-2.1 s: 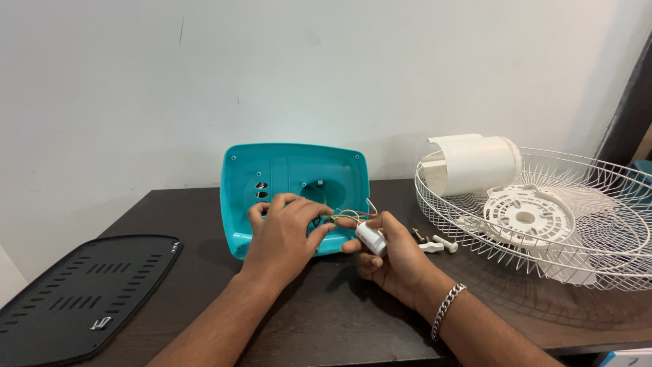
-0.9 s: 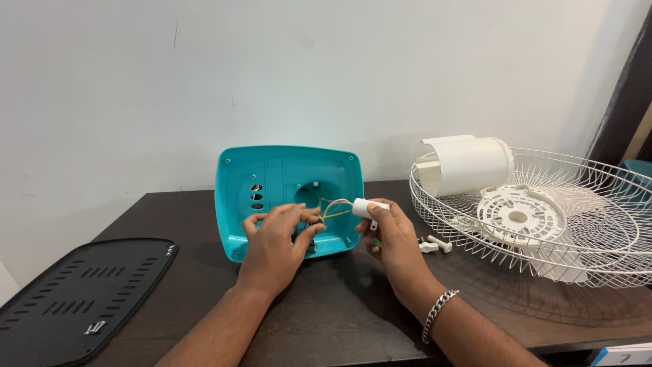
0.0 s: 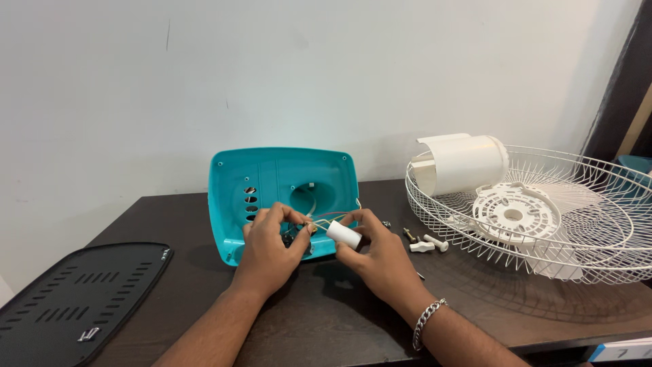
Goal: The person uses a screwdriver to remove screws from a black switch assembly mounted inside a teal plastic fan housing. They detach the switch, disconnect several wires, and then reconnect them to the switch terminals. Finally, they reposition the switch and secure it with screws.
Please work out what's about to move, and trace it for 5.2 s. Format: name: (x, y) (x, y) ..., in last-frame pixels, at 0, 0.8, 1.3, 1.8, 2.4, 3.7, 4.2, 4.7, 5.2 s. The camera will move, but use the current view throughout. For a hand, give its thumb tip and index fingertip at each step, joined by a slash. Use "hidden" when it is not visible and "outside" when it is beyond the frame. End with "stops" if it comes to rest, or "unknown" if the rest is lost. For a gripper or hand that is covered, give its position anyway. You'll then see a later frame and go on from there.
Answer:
white cylindrical capacitor: (344, 236) (328, 184) (316, 236) (315, 245) stops
black switch assembly: (295, 241) (295, 241) (295, 241) (283, 247) (285, 250) (274, 216) (273, 213) (258, 220) (259, 219)
bundle of thin colored wires: (320, 221) (308, 209) (312, 214) (309, 218) (307, 215) stops
left hand: (312, 230)/(300, 225) (312, 233)/(300, 208) (308, 232)/(308, 211) (304, 253)/(269, 212) (293, 256)/(271, 246) (278, 210)/(278, 201) (272, 204)/(286, 196) (262, 206)/(265, 200) (258, 201)/(265, 200)
right hand: (338, 246)/(345, 225) (328, 191)/(335, 164) (332, 212)/(350, 204) (332, 230)/(338, 227) (330, 218)/(329, 216) (324, 226)/(323, 219) (319, 227)/(323, 217) (311, 236)/(317, 230) (314, 238)/(320, 233)

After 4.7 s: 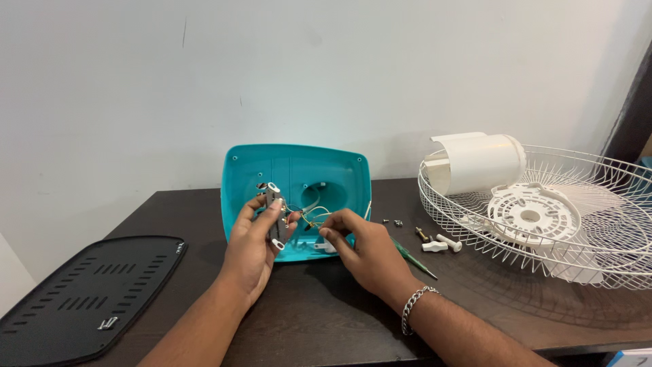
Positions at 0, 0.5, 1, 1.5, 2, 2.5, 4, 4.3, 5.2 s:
black switch assembly: (274, 216) (277, 215) (301, 211) (311, 225) (313, 229) stops
bundle of thin colored wires: (313, 216) (315, 215) (324, 208) stops
left hand: (274, 203)/(277, 197) (271, 198)/(278, 197) (294, 199)/(304, 194) (307, 217)/(309, 204) (312, 229)/(305, 216) (317, 232)/(305, 220) (322, 240)/(306, 225) (321, 238)/(310, 224) (327, 244)/(314, 218)
right hand: (323, 234)/(328, 228) (326, 236)/(332, 231) (334, 226)/(332, 221) (338, 221)/(336, 221) (331, 229)/(334, 225) (333, 227)/(333, 222) (331, 231)/(332, 225) stops

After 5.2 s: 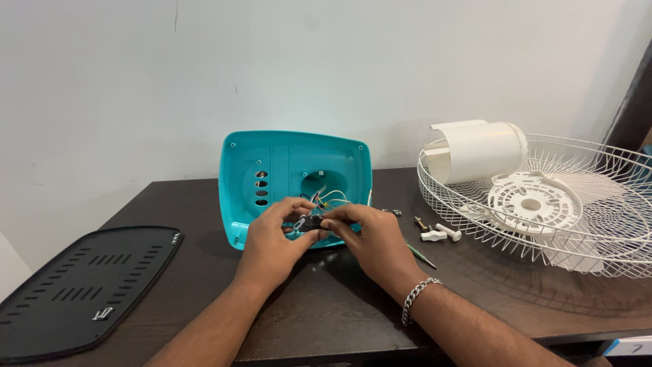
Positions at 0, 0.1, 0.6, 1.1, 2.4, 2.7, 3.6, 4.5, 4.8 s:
left hand: (325, 234)/(311, 208) (324, 233)/(314, 213) (327, 227)/(309, 217) (309, 222)/(299, 201) (322, 200)/(323, 196) (306, 186)/(320, 214) (314, 187)/(322, 206) (307, 182)/(310, 190) (308, 191)/(320, 219)
right hand: (327, 226)/(328, 217) (327, 224)/(329, 217) (331, 214)/(334, 210) (335, 216)/(335, 209) (336, 200)/(335, 204) (336, 214)/(338, 207) (332, 202)/(331, 196) (333, 192)/(334, 193) (336, 208)/(331, 201)

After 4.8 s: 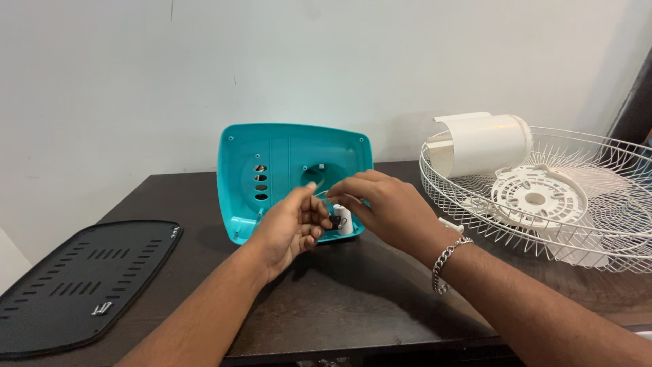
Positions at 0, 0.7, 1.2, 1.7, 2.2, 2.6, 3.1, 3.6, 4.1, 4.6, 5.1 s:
black switch assembly: (330, 222) (330, 222) (330, 222) (330, 222) (330, 222) (330, 222) (330, 222) (330, 222) (321, 219) (325, 210) (328, 209)
bundle of thin colored wires: (323, 196) (329, 201) (324, 196) (337, 198) (336, 193) (338, 199) (331, 195) (326, 198) (326, 195) (331, 192) (334, 191)
left hand: (310, 185)/(323, 214) (325, 207)/(319, 206) (326, 198)/(330, 212) (329, 189)/(327, 198) (330, 181)/(340, 210) (335, 186)/(328, 203) (326, 179)/(325, 213) (308, 196)/(288, 193) (320, 232)/(308, 220) (329, 215)/(321, 208) (329, 212)/(327, 200)
right hand: (340, 203)/(334, 196) (336, 202)/(335, 201) (345, 205)/(339, 200) (346, 194)/(347, 198) (349, 193)/(347, 187) (346, 197)/(342, 205) (337, 197)/(336, 190) (342, 191)/(343, 191) (341, 215)/(343, 208) (343, 208)/(345, 205) (348, 205)/(349, 206)

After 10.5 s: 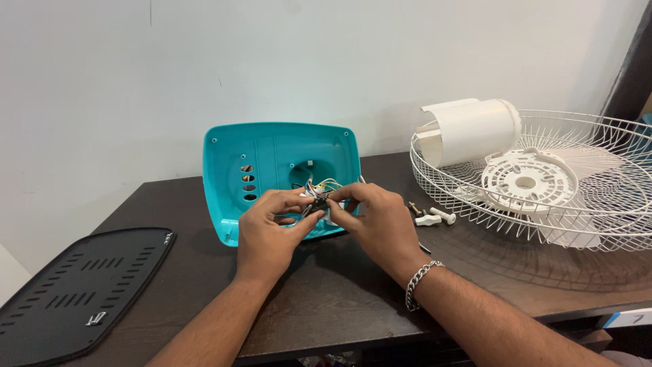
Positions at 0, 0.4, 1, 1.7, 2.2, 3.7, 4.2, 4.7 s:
left hand: (320, 215)/(312, 199) (320, 216)/(311, 198) (321, 222)/(315, 201) (321, 222)/(316, 202) (322, 220)/(321, 198) (312, 203)/(299, 179) (307, 195)/(291, 175) (300, 190)/(279, 176)
right hand: (331, 209)/(335, 198) (331, 208)/(328, 198) (327, 212)/(344, 208) (326, 213)/(343, 209) (329, 211)/(342, 207) (324, 191)/(330, 191) (326, 203)/(321, 182) (329, 195)/(326, 188)

